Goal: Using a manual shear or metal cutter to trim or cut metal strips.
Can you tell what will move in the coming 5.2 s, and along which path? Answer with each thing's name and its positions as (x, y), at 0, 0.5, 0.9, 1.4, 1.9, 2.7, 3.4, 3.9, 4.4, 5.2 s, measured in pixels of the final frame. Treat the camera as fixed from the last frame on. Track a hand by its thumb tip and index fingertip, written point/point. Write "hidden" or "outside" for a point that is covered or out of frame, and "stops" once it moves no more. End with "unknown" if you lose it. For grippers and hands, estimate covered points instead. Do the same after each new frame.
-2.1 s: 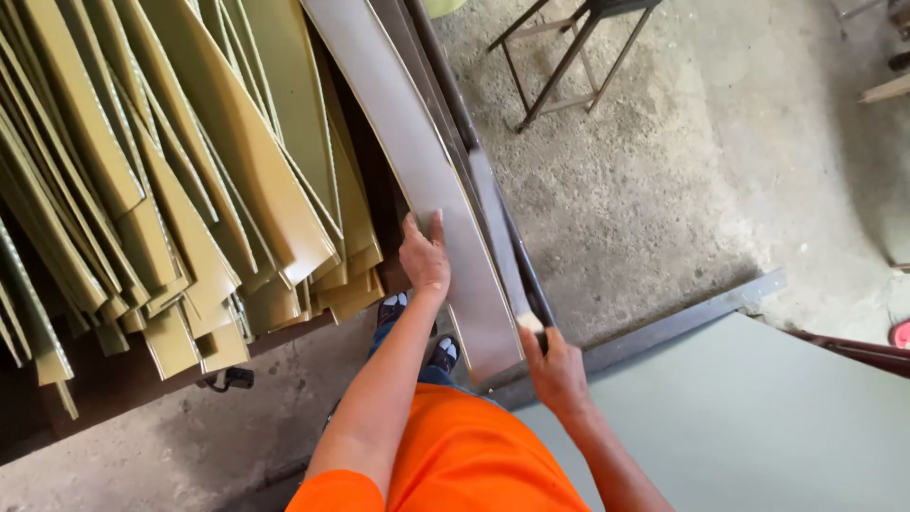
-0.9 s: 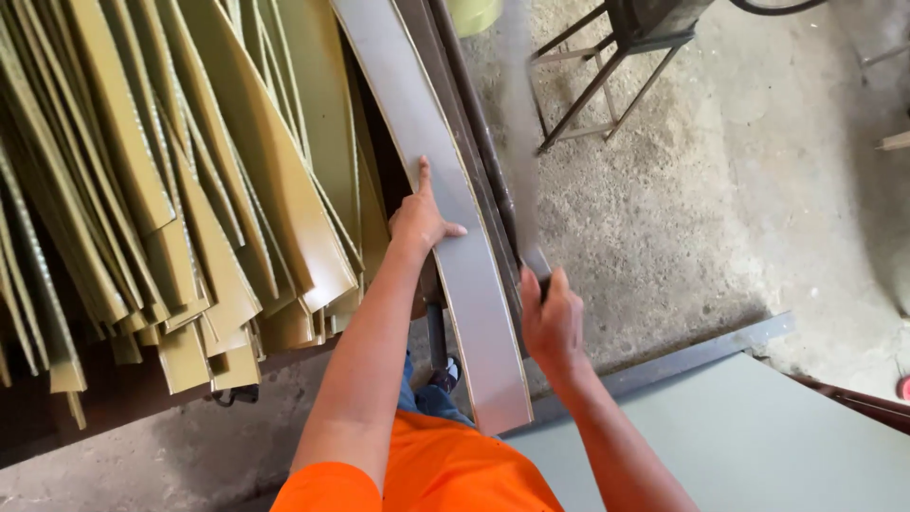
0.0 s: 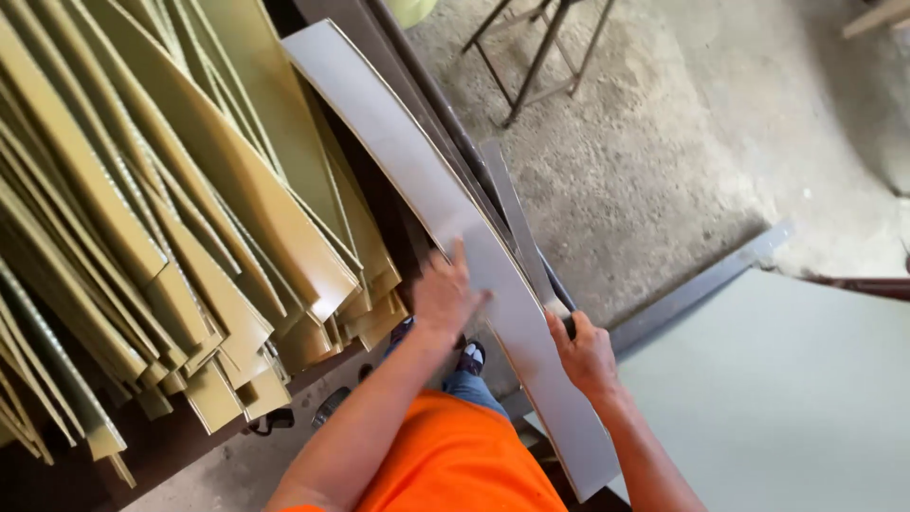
flat metal beater with black handle: (526, 249) (535, 196) (494, 236) (506, 224) (465, 189) (497, 51) (419, 45) (434, 141) (474, 150) (565, 290)
curved grey and yellow metal strip: (476, 249) (457, 254) (458, 249) (461, 251) (465, 253) (471, 243) (466, 236) (473, 243) (477, 252) (465, 282)
left hand: (494, 302)/(453, 230) (459, 260)/(410, 171) (458, 260)/(408, 172) (445, 234)/(409, 175) (439, 209)/(380, 125) (430, 194)/(371, 107) (429, 194)/(375, 109) (430, 196)/(373, 109) (431, 197)/(373, 109) (424, 190)/(356, 142)
right hand: (551, 315)/(570, 329) (543, 280)/(551, 295) (531, 277)/(546, 287) (527, 286)/(547, 303) (493, 242)/(516, 252) (491, 159)/(503, 184) (442, 137)/(467, 154) (464, 175)/(491, 185) (495, 219)/(519, 233) (548, 365)/(559, 371)

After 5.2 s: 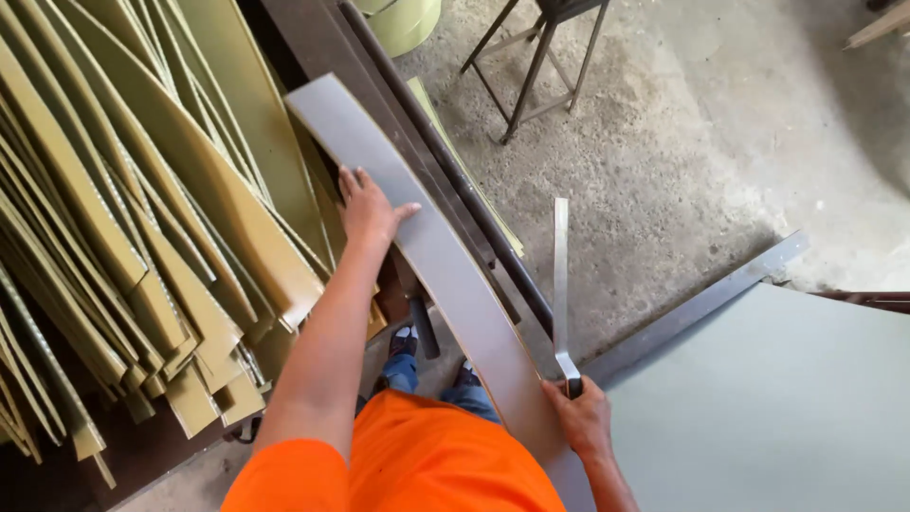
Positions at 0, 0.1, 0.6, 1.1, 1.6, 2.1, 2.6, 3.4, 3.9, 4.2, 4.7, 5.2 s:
flat metal beater with black handle: (560, 306) (576, 303) (532, 281) (601, 253) (595, 182) (541, 232) (559, 222) (492, 276) (536, 304) (522, 287) (475, 252) (497, 288)
curved grey and yellow metal strip: (462, 299) (457, 303) (439, 293) (482, 219) (556, 235) (433, 178) stops
curved grey and yellow metal strip: hidden hidden hidden hidden hidden hidden hidden (164, 159) (93, 132) (185, 125) (292, 116) (315, 135)
left hand: (418, 211)/(352, 167) (420, 217)/(361, 190) (396, 247)/(401, 239) (438, 207)/(449, 231) (490, 282)/(484, 290) (364, 346)/(356, 359) (247, 204)/(187, 214) (222, 209)/(221, 209) (108, 166)/(94, 176) unknown
right hand: (544, 382)/(556, 388) (547, 378)/(567, 394) (534, 380)/(550, 376) (571, 347)/(589, 355) (593, 244)/(607, 252) (550, 272)/(559, 273) (559, 284)/(562, 292) (510, 357)/(518, 356) (537, 376)/(547, 381) (530, 361)/(542, 366) (504, 339)/(522, 342) (523, 361)/(537, 365)

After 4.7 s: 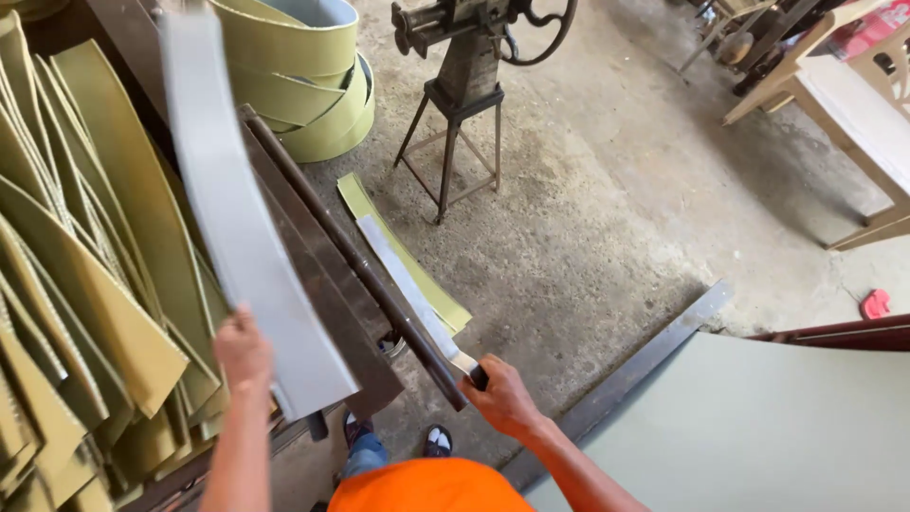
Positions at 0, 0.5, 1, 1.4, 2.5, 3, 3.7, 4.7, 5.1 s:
flat metal beater with black handle: (422, 306) (456, 337) (437, 338) (457, 364) (488, 340) (456, 320) (458, 326) (428, 240) (395, 312)
curved grey and yellow metal strip: (235, 213) (263, 225) (269, 229) (264, 244) (271, 249) (272, 245) (270, 253) (256, 238) (258, 235)
left hand: (237, 307)/(249, 339) (293, 289)/(278, 301) (338, 291)/(317, 271) (330, 298)/(308, 276) (329, 298)/(310, 275) (329, 300)/(309, 277) (327, 303)/(308, 280) (306, 277)/(286, 255) (306, 276)/(285, 253)
right hand: (463, 385)/(482, 386) (491, 405)/(506, 407) (481, 386)/(486, 393) (498, 378)/(512, 405) (510, 405)/(527, 430) (485, 353)/(496, 380) (470, 353)/(488, 389) (449, 287)/(456, 316) (427, 321)/(437, 354)

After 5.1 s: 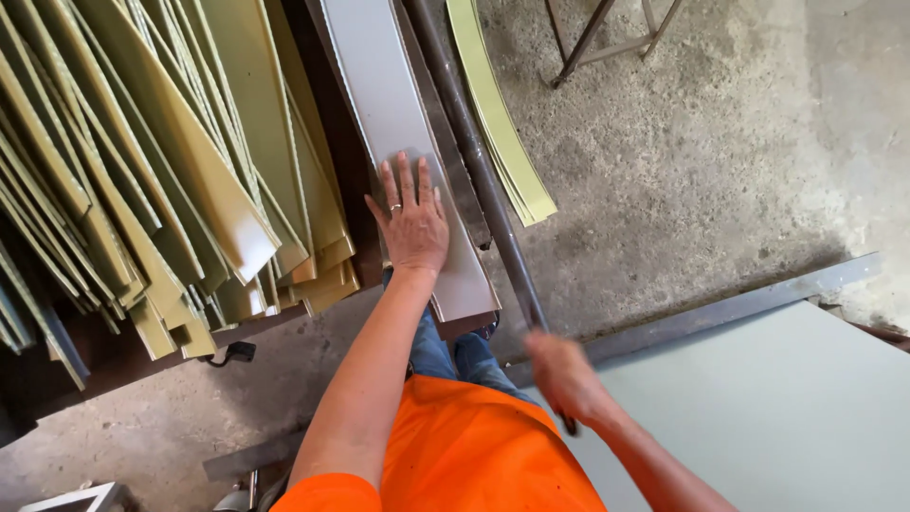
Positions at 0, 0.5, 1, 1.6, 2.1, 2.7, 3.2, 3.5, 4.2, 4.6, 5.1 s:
flat metal beater with black handle: (523, 292) (550, 272) (510, 324) (635, 330) (583, 297) (570, 278) (539, 297) (510, 259) (544, 262) (572, 344) (554, 394)
curved grey and yellow metal strip: (395, 121) (396, 120) (396, 128) (403, 125) (400, 121) (409, 147) (403, 148) (404, 155) (408, 188) (435, 226) (434, 225)
left hand: (435, 195)/(421, 157) (435, 197)/(422, 161) (435, 197)/(422, 160) (448, 184)/(438, 146) (449, 189)/(441, 150) (442, 174)/(426, 143) (435, 173)/(422, 136) (435, 173)/(423, 137) (444, 206)/(425, 170) (466, 220)/(460, 183) (461, 218)/(462, 182)
right hand: (557, 324)/(553, 366) (550, 304)/(549, 339) (546, 365)/(558, 398) (645, 346)/(627, 377) (577, 341)/(567, 374) (577, 328)/(576, 365) (551, 329)/(546, 355) (528, 311)/(529, 342) (520, 345)/(550, 359) (545, 426)/(573, 445) (588, 414)/(584, 441)

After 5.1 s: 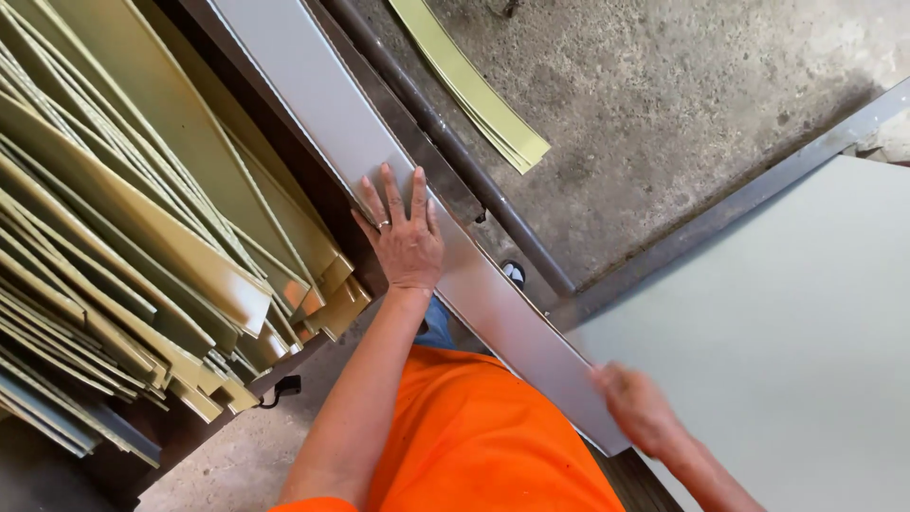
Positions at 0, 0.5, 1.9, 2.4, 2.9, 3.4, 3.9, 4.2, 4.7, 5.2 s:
flat metal beater with black handle: (576, 348) (589, 314) (625, 267) (604, 187) (498, 258) (539, 217) (486, 213) (476, 215) (522, 193) (471, 166)
curved grey and yellow metal strip: (405, 220) (413, 233) (436, 241) (436, 241) (444, 254) (450, 245) (449, 247) (448, 239) (454, 247) (458, 243)
left hand: (431, 205)/(419, 168) (431, 210)/(416, 175) (405, 160)/(382, 128) (406, 167)/(383, 132) (405, 168)/(381, 134) (385, 124)/(362, 92) (376, 115)/(351, 78) (376, 116)/(353, 79) (360, 103)/(339, 69) (346, 74)/(321, 37)
right hand: (613, 359)/(616, 385) (608, 343)/(615, 376) (628, 277)/(631, 321) (590, 272)/(599, 316) (535, 295)/(549, 314) (571, 286)/(588, 317) (535, 263)/(551, 282) (540, 221)/(551, 260) (546, 223)/(560, 257) (519, 201)/(533, 221)

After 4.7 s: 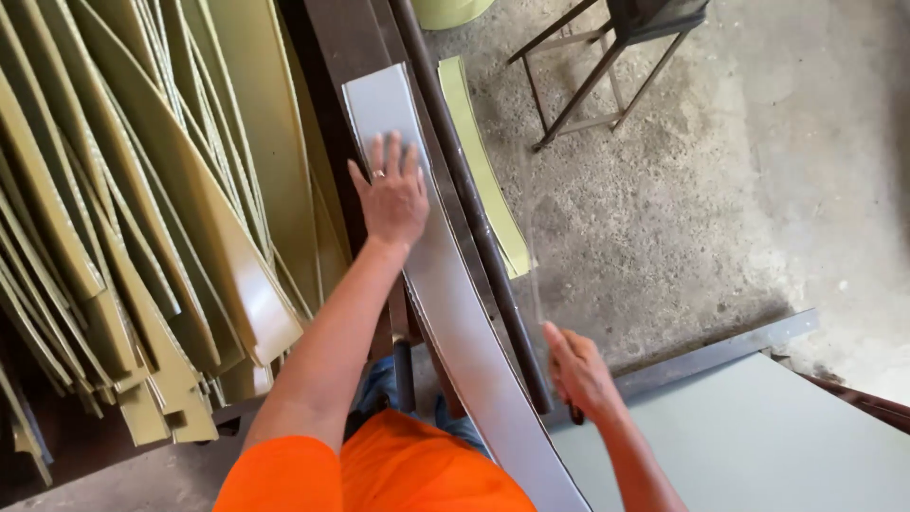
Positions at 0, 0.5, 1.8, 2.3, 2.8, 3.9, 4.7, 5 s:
flat metal beater with black handle: (537, 292) (497, 254) (571, 184) (474, 226) (538, 150) (482, 254) (544, 183) (476, 165)
curved grey and yellow metal strip: (458, 320) (463, 317) (468, 324) (467, 320) (461, 316) (465, 317) (469, 253) (391, 165)
left hand: (418, 170)/(410, 137) (414, 143)/(404, 107) (409, 130)/(402, 96) (409, 127)/(402, 92) (411, 126)/(403, 90) (416, 124)/(411, 85) (474, 391)/(449, 368) (425, 311)/(429, 304)
right hand: (553, 325)/(557, 359) (531, 297)/(541, 320) (568, 238)/(562, 275) (532, 237)/(530, 272) (526, 213)/(534, 250) (523, 283)/(517, 307) (508, 262)/(525, 282) (480, 274)/(495, 272)

